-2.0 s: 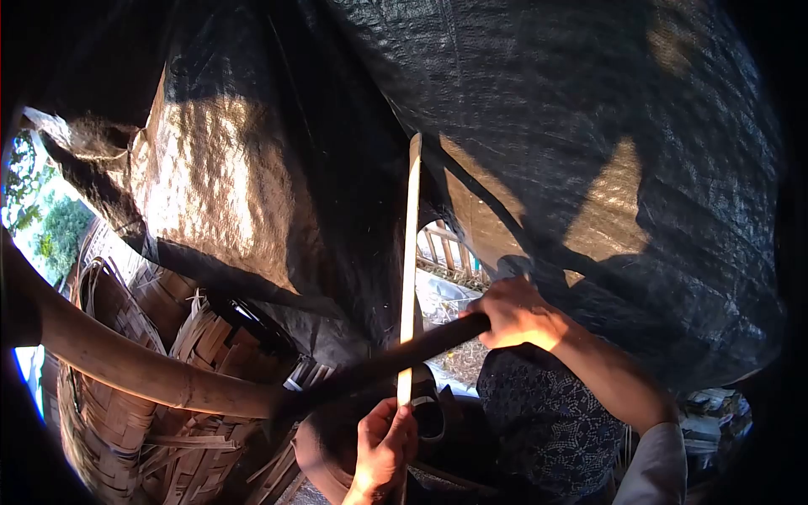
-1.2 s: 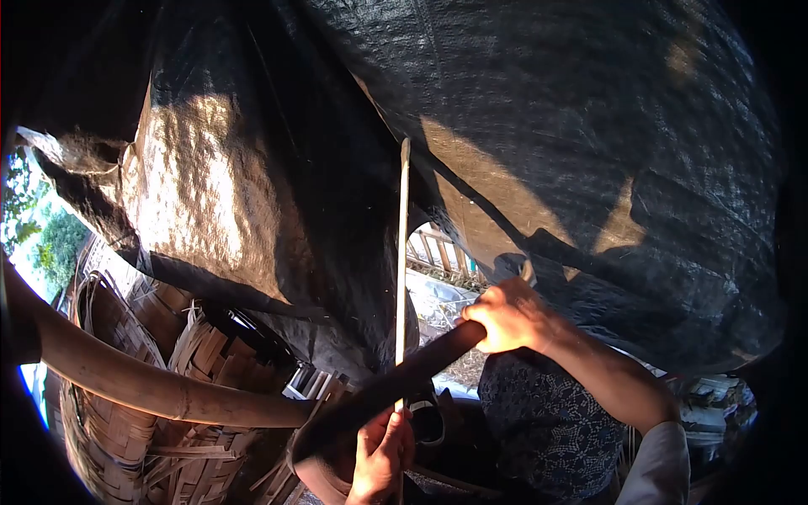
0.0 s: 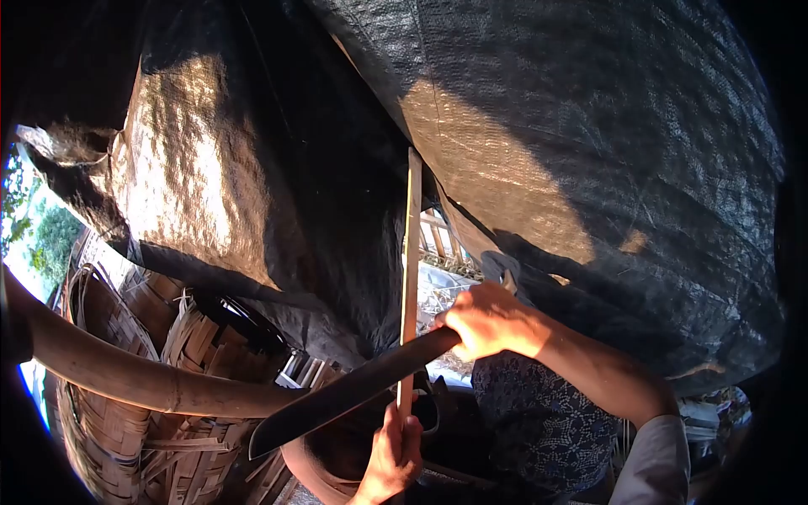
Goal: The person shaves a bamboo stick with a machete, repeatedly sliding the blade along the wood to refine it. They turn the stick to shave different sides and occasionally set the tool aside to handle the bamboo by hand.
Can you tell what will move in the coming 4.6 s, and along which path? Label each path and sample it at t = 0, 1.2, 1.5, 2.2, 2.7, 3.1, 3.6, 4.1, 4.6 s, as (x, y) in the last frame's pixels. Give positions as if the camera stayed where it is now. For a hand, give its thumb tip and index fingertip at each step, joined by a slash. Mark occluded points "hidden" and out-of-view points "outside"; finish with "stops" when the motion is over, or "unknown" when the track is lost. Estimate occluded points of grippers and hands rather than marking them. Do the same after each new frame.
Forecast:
flat bamboo stick: (409, 316) (380, 345) (389, 366) (376, 356) (372, 350) (402, 342) (371, 346) (327, 348) (351, 339)
machete: (372, 379) (374, 401) (428, 233) (439, 234) (456, 217) (422, 355) (439, 339) (421, 300) (417, 190)
left hand: (414, 422)/(407, 398) (403, 432)/(371, 400) (412, 443)/(380, 414) (390, 443)/(369, 417) (376, 444)/(362, 424) (388, 446)/(392, 442) (345, 398)/(383, 433) (312, 287)/(352, 319) (335, 276)/(366, 308)
right hand: (456, 345)/(443, 329) (451, 352)/(443, 340) (468, 276)/(495, 288) (478, 292)/(499, 303) (484, 287)/(498, 293) (477, 344)/(475, 336) (486, 332)/(488, 320) (477, 323)/(496, 311) (451, 294)/(458, 322)

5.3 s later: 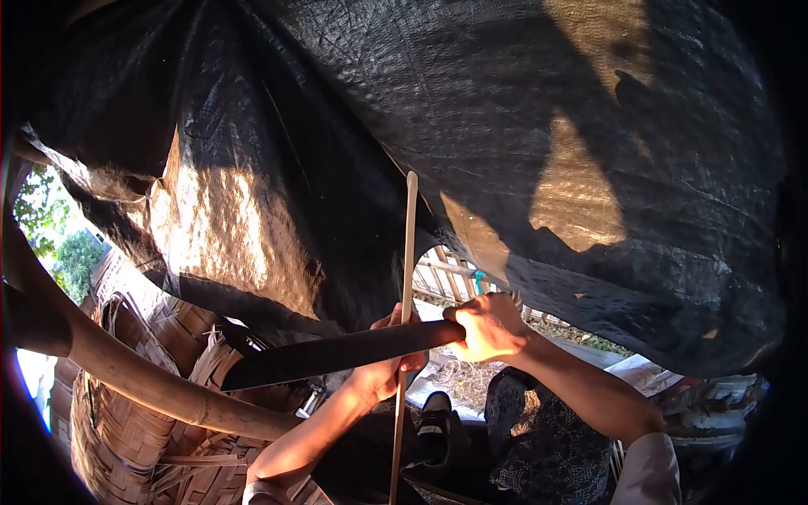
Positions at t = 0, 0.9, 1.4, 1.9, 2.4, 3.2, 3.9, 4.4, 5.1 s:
flat bamboo stick: (404, 351) (407, 359) (412, 357) (412, 353) (422, 353) (432, 348) (447, 362) (414, 343) (447, 350)
machete: (360, 350) (424, 248) (442, 252) (469, 234) (405, 319) (501, 326) (512, 321) (496, 245) (400, 228)
left hand: (402, 308)/(414, 331) (414, 320)/(418, 346) (422, 312)/(426, 336) (424, 319)/(425, 334) (426, 310)/(434, 333) (437, 290)/(444, 310) (451, 326)/(459, 304) (405, 289)/(420, 289) (445, 307)/(460, 326)
right hand: (453, 337)/(450, 322) (485, 299)/(507, 314) (507, 301)/(515, 306) (505, 291)/(518, 300) (484, 322)/(486, 315) (536, 327)/(546, 325) (555, 327)/(566, 330) (516, 277)/(528, 295) (447, 299)/(461, 309)

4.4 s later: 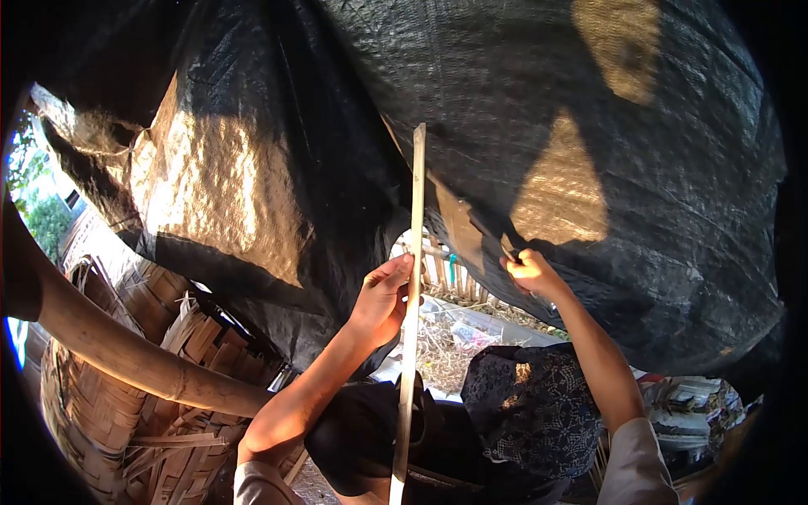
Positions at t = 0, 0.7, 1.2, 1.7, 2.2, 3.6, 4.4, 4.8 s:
flat bamboo stick: (413, 313) (443, 323) (462, 311) (424, 280) (419, 280) (394, 316) (402, 316) (405, 308)
machete: (486, 227) (405, 198) (472, 155) (376, 306) (380, 312) (385, 269) (390, 238) (402, 194)
left hand: (407, 258)/(421, 259) (442, 279)/(455, 300) (460, 311)/(467, 337) (417, 278)/(430, 310) (413, 273)/(423, 300) (394, 265)/(399, 278) (397, 262)/(412, 285) (400, 257)/(413, 282)
right hand: (503, 259)/(514, 278) (446, 272)/(456, 283) (465, 244)/(477, 264) (448, 312)/(470, 297) (460, 309)/(474, 297) (443, 278)/(465, 268) (444, 251)/(462, 247) (461, 230)/(484, 243)

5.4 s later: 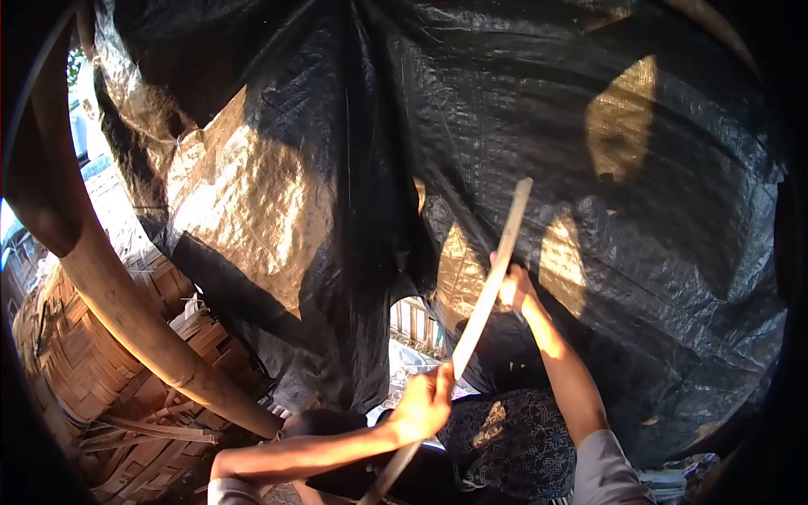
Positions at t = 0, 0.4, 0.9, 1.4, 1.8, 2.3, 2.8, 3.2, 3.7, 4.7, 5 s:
flat bamboo stick: (467, 343) (444, 348) (451, 427) (423, 486) (430, 494) (463, 475) (472, 470) (484, 471) (488, 460) (464, 451) (447, 473)
machete: (460, 319) (480, 352) (566, 417) (552, 496) (599, 446) (568, 443) (452, 473) (451, 458) (443, 453) (422, 435) (414, 435)
left hand: (448, 368)/(445, 392) (451, 359)/(443, 365) (462, 427)/(460, 421) outside/(421, 504) outside (470, 480)/(469, 483) (465, 491)/(458, 495) outside (471, 494)/outside (451, 479)/(447, 497) outside
right hand: (497, 264)/(500, 280) (491, 354)/(520, 343) (565, 418)/(584, 433) (565, 471)/(554, 496) (592, 481)/(571, 502) (560, 497)/outside outside/(516, 501) (501, 504)/(519, 495) (482, 487)/(510, 486) (463, 468)/(488, 474) (457, 470)/(483, 477)

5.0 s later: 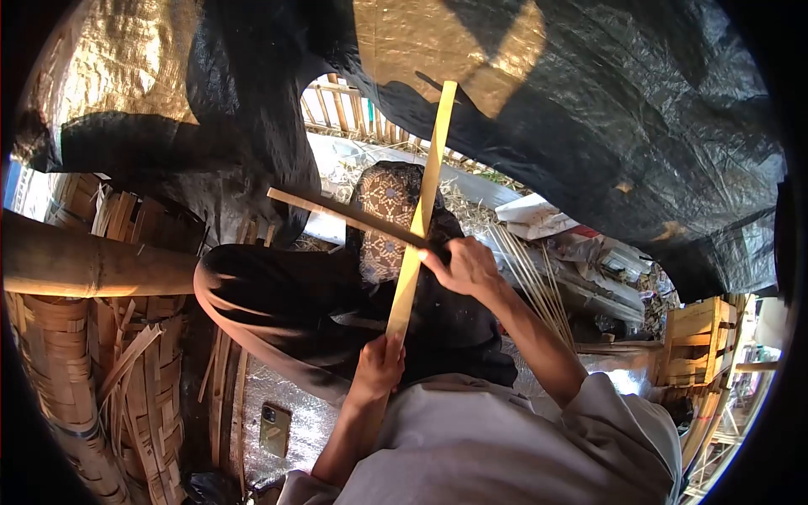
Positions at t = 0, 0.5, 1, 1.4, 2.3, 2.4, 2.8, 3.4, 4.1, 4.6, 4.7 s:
flat bamboo stick: (412, 263) (418, 263) (399, 308) (395, 290) (399, 297) (399, 287) (387, 327) (386, 337) (387, 329) (391, 297) (396, 281)
machete: (360, 220) (367, 211) (369, 202) (349, 236) (350, 229) (342, 261) (368, 194) (366, 198) (384, 157) (358, 250) (359, 238)
left hand: (397, 337)/(401, 358) (405, 321)/(407, 345) (380, 393)/(382, 418) (395, 345)/(385, 347) (398, 311)/(400, 336) (400, 279)/(403, 307) (381, 361)/(382, 383) (374, 396)/(376, 418) (375, 396)/(379, 418) (383, 324)/(385, 351) (389, 305)/(393, 332)
right hand: (423, 256)/(455, 261) (432, 254)/(456, 257) (426, 245)/(456, 255) (412, 270)/(441, 266) (417, 270)/(446, 272) (412, 286)/(440, 276) (424, 242)/(450, 253) (425, 240)/(449, 247) (433, 210)/(455, 230) (433, 270)/(449, 263) (431, 264)/(449, 257)

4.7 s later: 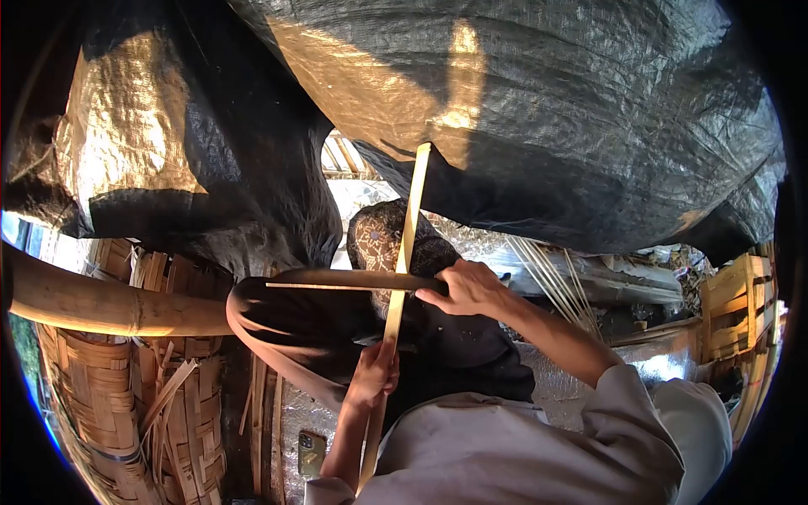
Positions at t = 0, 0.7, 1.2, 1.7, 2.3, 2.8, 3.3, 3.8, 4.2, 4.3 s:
flat bamboo stick: (394, 316) (393, 326) (393, 328) (393, 323) (398, 311) (398, 301) (374, 267) (386, 260) (394, 262) (393, 260)
machete: (357, 280) (351, 265) (356, 230) (371, 197) (371, 233) (445, 220) (479, 258) (456, 193) (376, 254) (375, 242)
left hand: (389, 338)/(394, 361) (389, 364)/(394, 386) (387, 375)/(392, 396) (385, 375)/(389, 396) (385, 373)/(390, 395) (386, 376)/(389, 396) (375, 327)/(380, 343) (387, 332)/(385, 347) (397, 317)/(394, 327) (396, 318)/(393, 328)
right hand: (423, 298)/(445, 288) (419, 288)/(441, 284) (418, 255)/(451, 264) (432, 225)/(464, 242) (439, 247)/(467, 246) (466, 228)/(492, 234) (504, 286)/(515, 310) (500, 259)/(507, 282) (431, 247)/(449, 228) (431, 237)/(449, 219)

